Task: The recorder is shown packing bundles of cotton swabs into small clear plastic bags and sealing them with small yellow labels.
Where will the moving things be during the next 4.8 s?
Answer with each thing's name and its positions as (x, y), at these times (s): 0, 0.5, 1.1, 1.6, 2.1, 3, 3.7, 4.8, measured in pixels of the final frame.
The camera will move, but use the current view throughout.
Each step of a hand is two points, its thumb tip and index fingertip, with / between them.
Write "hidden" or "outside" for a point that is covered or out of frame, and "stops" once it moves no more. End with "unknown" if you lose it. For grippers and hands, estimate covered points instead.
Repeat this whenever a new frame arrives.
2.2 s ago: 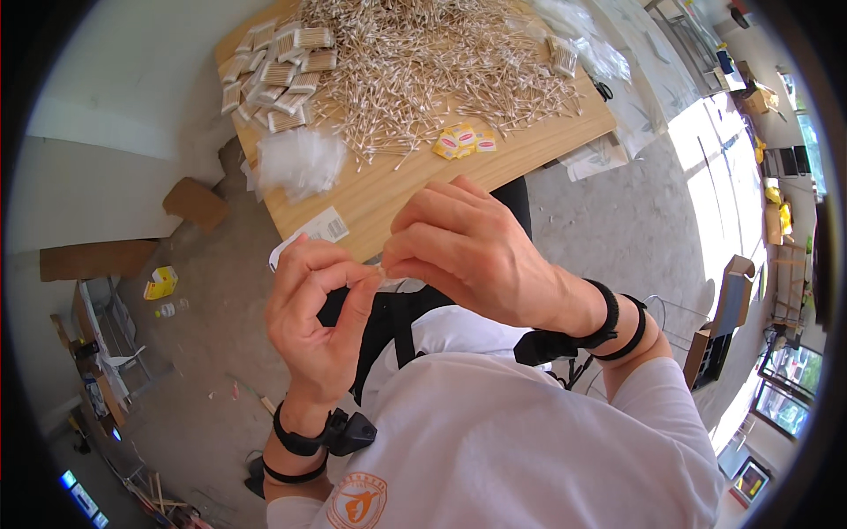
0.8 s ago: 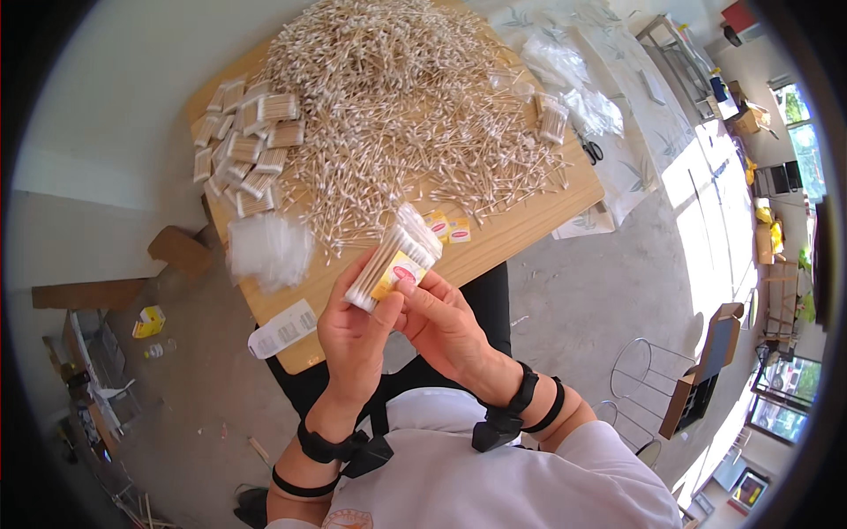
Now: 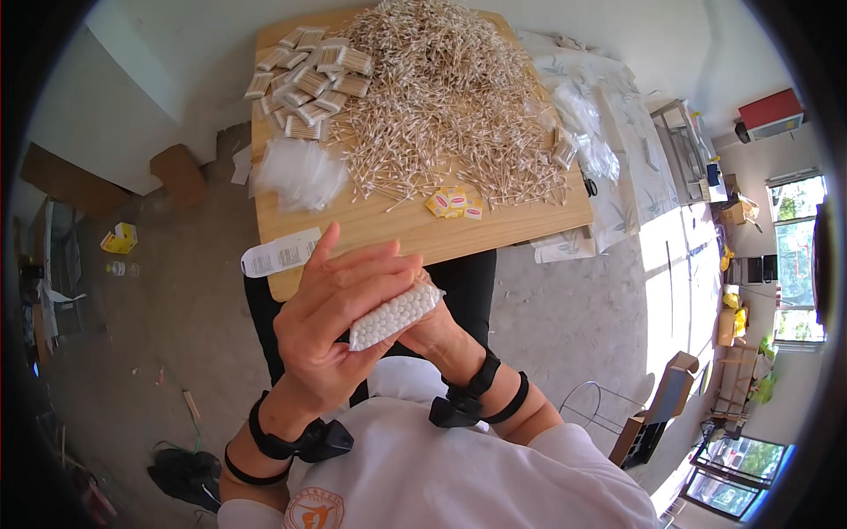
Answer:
bag of cotton swabs with yellow label: (396, 313) (389, 320) (388, 306) (350, 247) (372, 238) (382, 228) (391, 221) (554, 133)
left hand: (412, 310)/(404, 276) (413, 320)/(404, 291) (405, 301)/(401, 275) (323, 249)/(322, 219) (359, 240)/(355, 226) (376, 232)/(375, 228) (373, 221)/(370, 217) (345, 271)/(347, 265)
right hand: (387, 282)/(373, 270) (392, 279)/(379, 270) (393, 275)/(380, 265) (387, 256)/(382, 252) (394, 241)/(398, 222) (390, 238)/(390, 232) (399, 222)/(400, 220) (564, 147)/(573, 148)

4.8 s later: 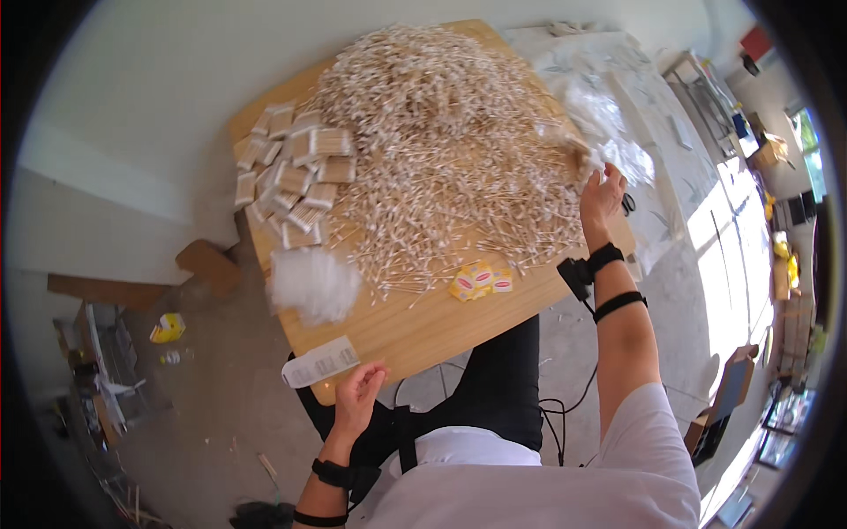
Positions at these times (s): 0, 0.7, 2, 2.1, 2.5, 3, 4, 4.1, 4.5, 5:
clear bag of cotton swabs: (332, 142) (329, 140) (375, 341) (374, 342) (368, 345) (373, 350) (368, 332) stops
left hand: (382, 371)/(384, 362) (365, 379)/(368, 372) (392, 361)/(385, 352) (395, 362)/(386, 353) (387, 359)/(380, 355) (378, 367)/(378, 366) (383, 348)/(377, 348) (386, 349)/(381, 348) stops
right hand: (591, 169)/(601, 166) (352, 155)/(346, 141) (400, 346)/(403, 342) (398, 347)/(400, 344) (387, 358)/(390, 354) (388, 371)/(392, 366) (393, 337)/(394, 337) (419, 328)/(420, 325) (482, 261)/(487, 248) (477, 266)/(493, 253)

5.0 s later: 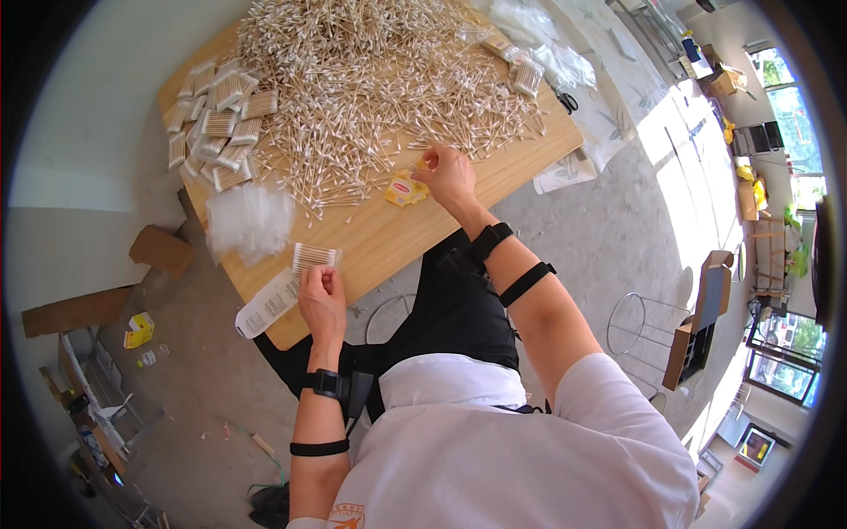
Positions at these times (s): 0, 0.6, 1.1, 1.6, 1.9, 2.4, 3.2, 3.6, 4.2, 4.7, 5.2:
small yellow label: hidden hidden (438, 183) (353, 270) (345, 267) (345, 268) (338, 268) stops
left hand: (335, 272)/(331, 273) (334, 272)/(331, 273) (335, 271)/(332, 272) (330, 270)/(326, 270) (328, 271)/(322, 268) (327, 271)/(324, 270) (324, 271)/(316, 265) (327, 276)/(320, 271) (328, 274)/(321, 267) (319, 268)/(319, 253) (318, 267)/(318, 250)
right hand: (414, 176)/(428, 161) (426, 146)/(437, 150) (442, 152)/(438, 142) (358, 271)/(360, 267) (346, 268)/(353, 268) (348, 270)/(351, 275) (339, 269)/(345, 275) (336, 271)/(344, 275) (342, 268)/(344, 271) (343, 264)/(343, 266) (339, 262)/(341, 262)

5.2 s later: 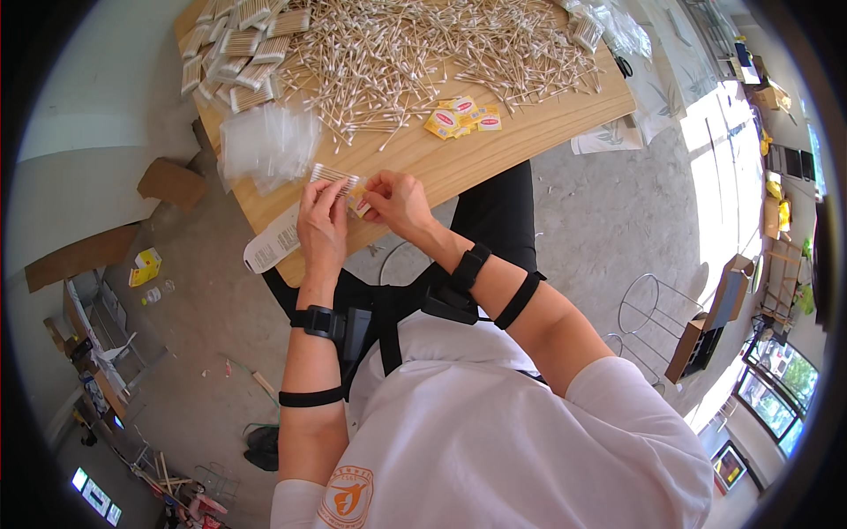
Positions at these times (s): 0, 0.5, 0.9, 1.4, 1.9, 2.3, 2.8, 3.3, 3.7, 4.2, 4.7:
left hand: (341, 199)/(343, 179) (341, 200)/(342, 181) (341, 202)/(340, 179) (331, 208)/(337, 174) (332, 208)/(338, 174) (362, 213)/(348, 199) (368, 210)/(357, 204) (336, 195)/(322, 173) (338, 200)/(336, 173) (337, 198)/(335, 172) (333, 201)/(329, 173)
right hand: (364, 195)/(366, 194) (359, 193)/(361, 192) (357, 192)/(363, 193) (359, 198)/(363, 194) (359, 192)/(368, 188) (360, 186)/(370, 183) (366, 193)/(374, 182) (367, 190)/(369, 180) (364, 188)/(367, 177) (365, 187)/(372, 176) (362, 194)/(370, 186)

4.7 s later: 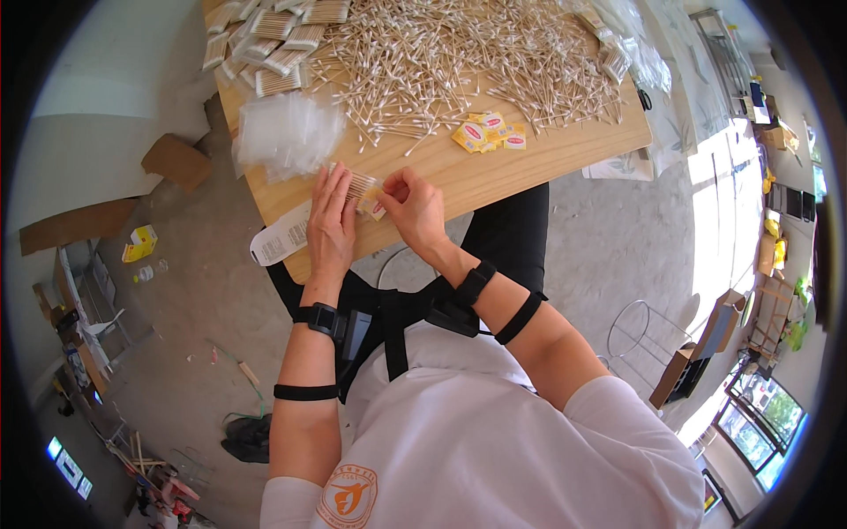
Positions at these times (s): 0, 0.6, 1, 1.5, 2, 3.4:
left hand: (350, 200)/(349, 171) (353, 200)/(351, 172) (354, 200)/(352, 173) (357, 202)/(351, 172) (351, 217)/(369, 166) (371, 219)/(365, 166)
right hand: (379, 196)/(389, 190) (377, 197)/(385, 190) (382, 194)/(390, 186) (385, 193)/(398, 182) (385, 216)/(401, 197) (389, 199)/(387, 208)

